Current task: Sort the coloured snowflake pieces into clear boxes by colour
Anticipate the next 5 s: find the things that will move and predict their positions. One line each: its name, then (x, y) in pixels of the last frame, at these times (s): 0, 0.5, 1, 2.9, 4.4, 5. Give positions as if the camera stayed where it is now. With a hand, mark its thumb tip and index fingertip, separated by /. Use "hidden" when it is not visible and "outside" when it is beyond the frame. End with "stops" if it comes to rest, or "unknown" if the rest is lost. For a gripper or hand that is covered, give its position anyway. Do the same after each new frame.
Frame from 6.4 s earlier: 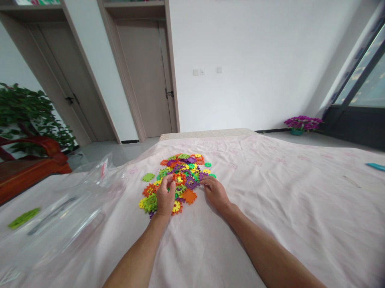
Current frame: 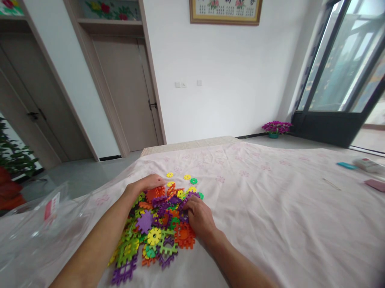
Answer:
pile of colourful plastic snowflake pieces: (156, 224) (159, 223) (164, 221) (154, 228) (152, 238) (155, 240)

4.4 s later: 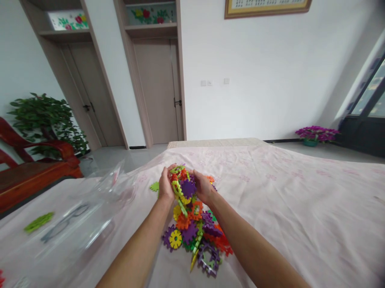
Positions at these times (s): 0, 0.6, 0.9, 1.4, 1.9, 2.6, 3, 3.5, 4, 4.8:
pile of colourful plastic snowflake pieces: (189, 212) (191, 215) (189, 211) (186, 208) (184, 207) (185, 211) (180, 202) (182, 199) (180, 202) (180, 197)
right hand: (192, 172)/(182, 175) (229, 268)/(207, 207) (208, 240)/(198, 206) (186, 206)/(187, 196) (194, 184)/(191, 176) (198, 181)/(195, 178) (204, 188)/(199, 187) (205, 188)/(200, 185) (209, 186)/(204, 185) (211, 186)/(207, 185)

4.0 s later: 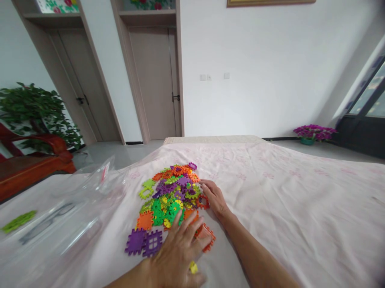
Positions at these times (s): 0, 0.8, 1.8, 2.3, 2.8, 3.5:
left hand: (200, 268)/(211, 233) (182, 191)/(181, 189) (173, 190)/(174, 193) (178, 194)/(180, 184) (171, 186)/(170, 180) (169, 184)/(169, 180)
right hand: (204, 185)/(199, 183) (206, 184)/(201, 183) (196, 200)/(190, 185) (196, 201)/(190, 186) (198, 197)/(192, 189) (205, 185)/(202, 180)

